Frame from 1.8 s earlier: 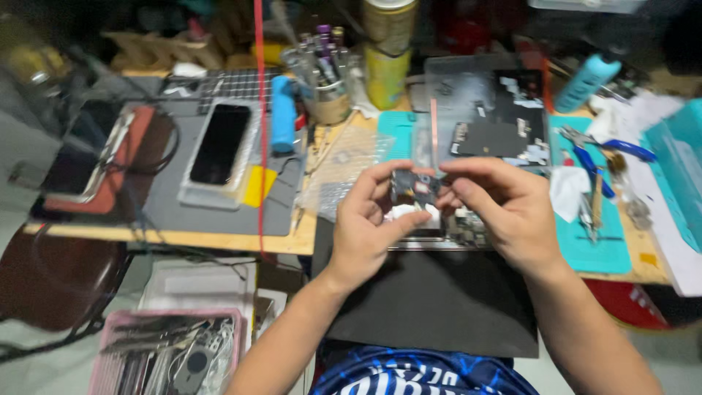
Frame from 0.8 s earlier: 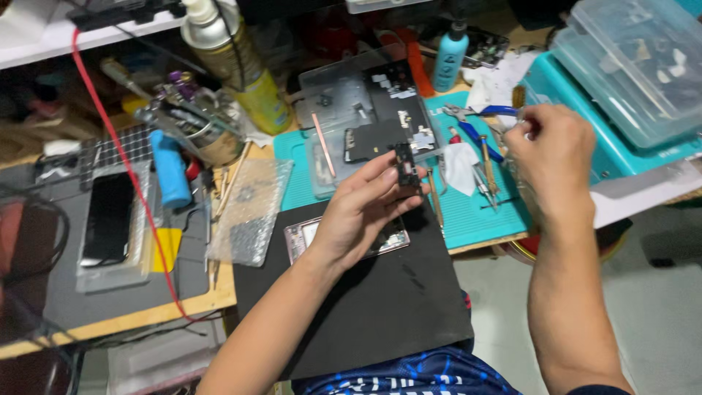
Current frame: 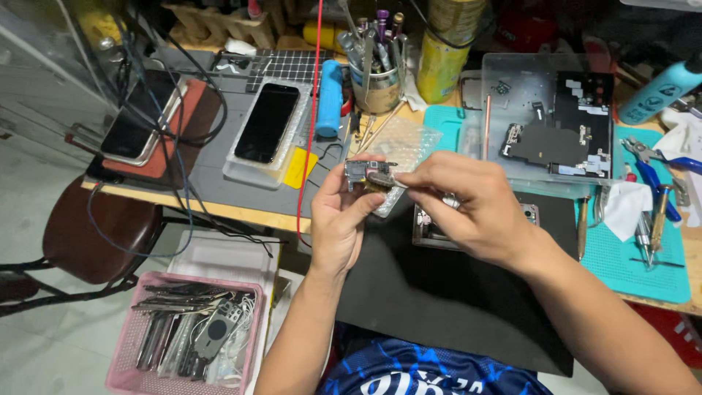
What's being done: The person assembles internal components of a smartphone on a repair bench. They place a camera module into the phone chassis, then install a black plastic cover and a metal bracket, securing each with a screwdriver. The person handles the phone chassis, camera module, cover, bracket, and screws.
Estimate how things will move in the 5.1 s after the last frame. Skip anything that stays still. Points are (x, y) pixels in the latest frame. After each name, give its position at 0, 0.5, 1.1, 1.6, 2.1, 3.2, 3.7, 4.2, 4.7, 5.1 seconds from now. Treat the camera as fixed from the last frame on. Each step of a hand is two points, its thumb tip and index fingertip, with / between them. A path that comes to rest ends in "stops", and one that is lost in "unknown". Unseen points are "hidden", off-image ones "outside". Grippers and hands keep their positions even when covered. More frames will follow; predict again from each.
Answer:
small black phone module: (367, 173) (375, 170) (374, 166) (377, 168) (377, 176) (378, 169) (377, 169) (396, 171) (393, 174) (391, 177)
small cleaning brush: (408, 184) (429, 167) (423, 167) (420, 165) (426, 167) (408, 184) (412, 186) (436, 166) (430, 168) (432, 170)
left hand: (382, 199)/(367, 159) (397, 194)/(378, 153) (390, 191)/(377, 148) (391, 193)/(379, 151) (387, 190)/(379, 154) (381, 202)/(372, 142) (379, 201)/(374, 143) (401, 203)/(389, 140) (402, 206)/(384, 137) (400, 212)/(384, 142)
right hand: (417, 193)/(403, 178) (428, 180)/(420, 163) (423, 177)/(415, 161) (430, 182)/(417, 163) (433, 172)/(421, 160) (422, 202)/(407, 183) (421, 198)/(410, 183) (445, 178)/(437, 167) (445, 177)/(434, 167) (441, 188)/(433, 183)

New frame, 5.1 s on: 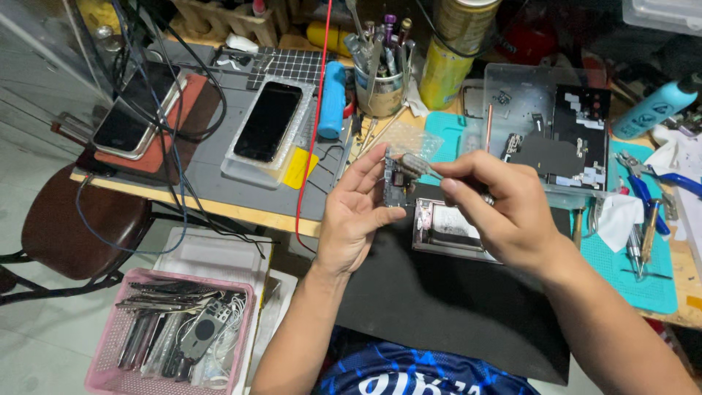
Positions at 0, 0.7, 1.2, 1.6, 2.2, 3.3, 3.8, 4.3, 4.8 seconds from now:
small black phone module: (394, 181) (393, 189) (399, 206) (401, 208) (403, 211) (403, 204) (412, 203) (494, 184) (528, 222)
small cleaning brush: (441, 177) (459, 177) (498, 156) (480, 194) (451, 235) (458, 211) (509, 162) (636, 230) (666, 222)
left hand: (402, 216)/(387, 146) (399, 224)/(385, 153) (406, 248)/(391, 161) (410, 253)/(390, 161) (408, 252)/(389, 164) (410, 243)/(394, 162) (416, 242)/(402, 161) (508, 207)/(509, 167) (516, 249)/(563, 172)
right hand: (444, 194)/(435, 188) (469, 186)/(456, 177) (508, 157)/(498, 146) (479, 207)/(474, 180) (464, 249)/(447, 233) (465, 224)/(456, 198) (493, 165)/(492, 137) (615, 226)/(634, 223) (553, 241)/(556, 221)

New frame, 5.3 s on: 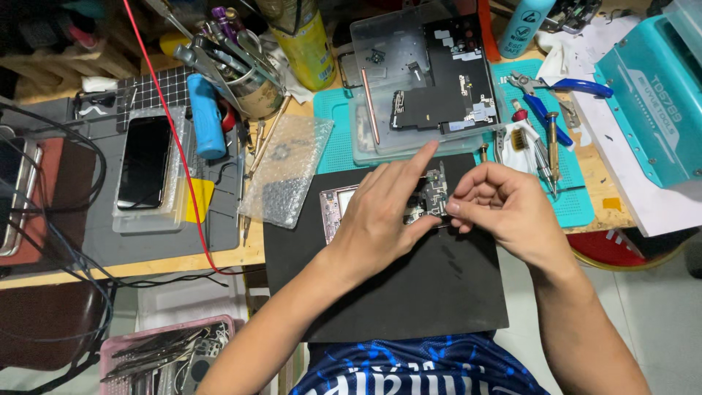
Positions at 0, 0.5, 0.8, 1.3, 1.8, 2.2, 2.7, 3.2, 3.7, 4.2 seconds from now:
small black phone module: (434, 191) (403, 167) (393, 175) (436, 203) (437, 207) (435, 206) (434, 207) (431, 206) (437, 197) (409, 152)
open pink smartphone chassis: (384, 207) (384, 207) (384, 207) (384, 207) (384, 207) (384, 207) (384, 207) (386, 205) (388, 202) (382, 181)
left hand: (435, 224)/(431, 137) (403, 197)/(390, 121) (407, 199)/(378, 120) (435, 233)/(435, 170) (435, 233)/(431, 198) (435, 229)/(431, 200) (429, 233)/(424, 201) (402, 240)/(396, 166) (402, 234)/(393, 155) (408, 205)/(345, 130)
right hand: (454, 203)/(457, 197) (477, 168)/(481, 154) (475, 175)/(476, 158) (464, 189)/(465, 173) (453, 226)/(454, 203) (451, 225)/(447, 205) (452, 226)/(447, 210) (448, 225)/(442, 204) (451, 205)/(456, 174) (432, 169)/(421, 157)

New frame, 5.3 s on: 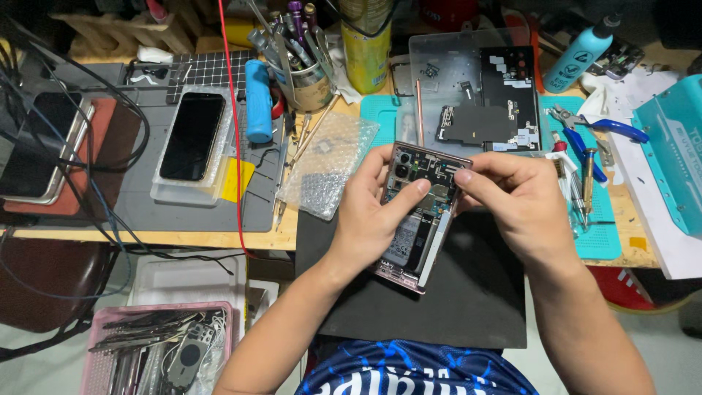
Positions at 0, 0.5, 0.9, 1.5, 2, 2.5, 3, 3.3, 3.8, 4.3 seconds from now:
small black phone module: (441, 171) (442, 177) (441, 180) (448, 170) (459, 170) (458, 181) (459, 178) (470, 152) (476, 141) (477, 146)
open pink smartphone chassis: (421, 217) (423, 219) (422, 218) (427, 218) (439, 189) (444, 195) (443, 195) (447, 191) (446, 199) (448, 202)
left hand: (424, 184)/(417, 155) (430, 193)/(416, 150) (429, 189)/(413, 153) (436, 168)/(431, 144) (445, 170)/(425, 139) (450, 185)/(434, 151) (450, 181)/(431, 157) (448, 197)/(436, 118) (462, 216)/(480, 201) (469, 237)/(475, 184)
right hand: (463, 177)/(453, 175) (462, 185)/(457, 182) (464, 194)/(457, 188) (477, 193)/(465, 172) (486, 178)/(479, 157) (484, 185)/(481, 166) (474, 188)/(477, 167) (484, 167)/(487, 151) (505, 156)/(500, 145) (468, 167)/(459, 156)

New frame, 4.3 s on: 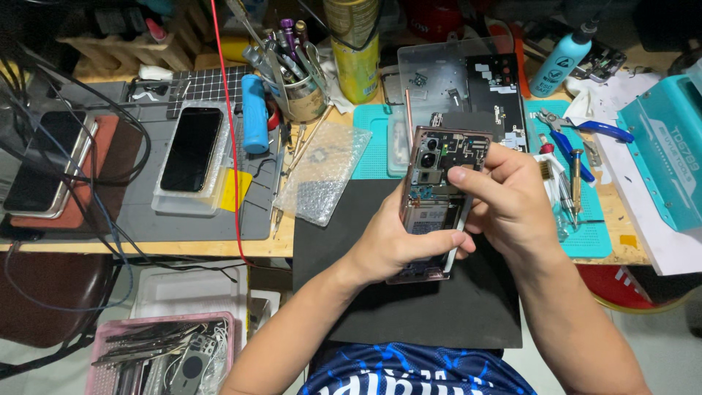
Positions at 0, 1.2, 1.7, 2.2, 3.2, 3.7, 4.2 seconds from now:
small black phone module: (463, 150) (466, 156) (474, 163) (467, 166) (464, 168) (456, 166) (450, 172)
open pink smartphone chassis: (438, 204) (440, 207) (444, 209) (437, 215) (435, 215) (429, 214) (426, 216)
left hand: (458, 238)/(463, 187) (453, 244)/(456, 188) (459, 255)/(457, 172) (449, 253)/(457, 193) (450, 251)/(456, 203) (444, 251)/(457, 203) (439, 253)/(459, 215)
right hand: (456, 171)/(447, 160) (457, 173)/(448, 163) (458, 169)/(459, 148) (453, 187)/(449, 142) (440, 182)/(443, 147) (461, 170)/(453, 148) (481, 173)/(459, 152)

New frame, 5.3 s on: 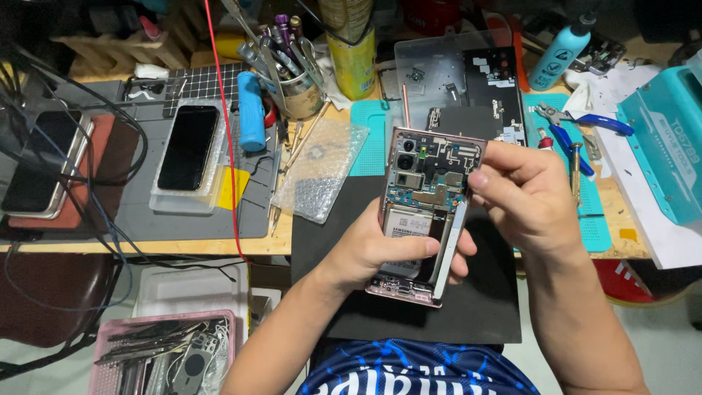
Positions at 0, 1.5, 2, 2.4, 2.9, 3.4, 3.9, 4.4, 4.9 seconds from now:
small black phone module: (452, 155) (460, 142) (452, 146) (452, 145) (430, 162) (452, 206) stops
open pink smartphone chassis: (426, 215) (432, 196) (427, 189) (426, 189) (400, 185) (403, 210) stops
black flat cover with metal bracket: (474, 123) (474, 123) (474, 123) (474, 123) (474, 123) (470, 125) (490, 121) (509, 120) (433, 155)
left hand: (433, 245)/(462, 214) (404, 188)/(425, 167) (418, 206)/(414, 167) (419, 204)/(412, 150) (403, 218)/(388, 120) (409, 245)/(424, 153) (462, 135)/(481, 92) (466, 144)/(499, 84) (399, 187)/(412, 121)
right hand: (477, 173)/(453, 151) (482, 153)/(466, 152) (485, 160)/(464, 150) (473, 154)/(461, 151) (475, 160)/(460, 145) (494, 146)/(497, 126) (505, 114)/(506, 98) (522, 122)/(529, 106) (471, 171)/(469, 147)

